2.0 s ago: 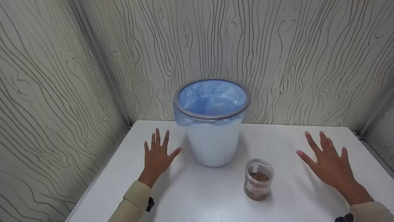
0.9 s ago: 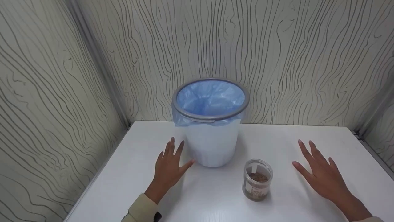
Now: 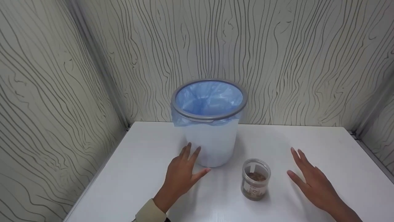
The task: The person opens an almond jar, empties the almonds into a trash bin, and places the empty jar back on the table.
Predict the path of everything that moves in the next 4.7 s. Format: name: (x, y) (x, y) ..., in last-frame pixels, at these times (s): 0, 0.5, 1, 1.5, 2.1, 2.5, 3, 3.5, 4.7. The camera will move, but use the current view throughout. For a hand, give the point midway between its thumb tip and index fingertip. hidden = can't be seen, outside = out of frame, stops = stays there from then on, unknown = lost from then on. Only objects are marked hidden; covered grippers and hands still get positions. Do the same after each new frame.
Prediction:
left hand: (210, 163) (219, 163) (227, 163) (235, 165) (243, 168) (252, 173) (259, 176) (261, 178) (261, 181)

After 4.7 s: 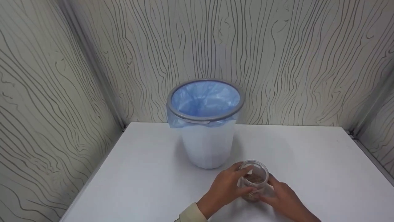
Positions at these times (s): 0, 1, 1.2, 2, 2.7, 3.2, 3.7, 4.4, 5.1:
clear almond jar with floral label: (253, 183) (252, 182) (253, 180) (253, 170) (253, 166) (253, 165) stops
clear round jar lid: (254, 172) (254, 171) (254, 169) (252, 158) (252, 154) (252, 154) (250, 153) (247, 150) (245, 148)
left hand: (259, 182) (260, 180) (260, 178) (259, 167) (259, 163) (259, 163) (258, 162) (253, 158) (250, 155)
right hand: (261, 187) (259, 183) (260, 181) (261, 170) (262, 165) stops

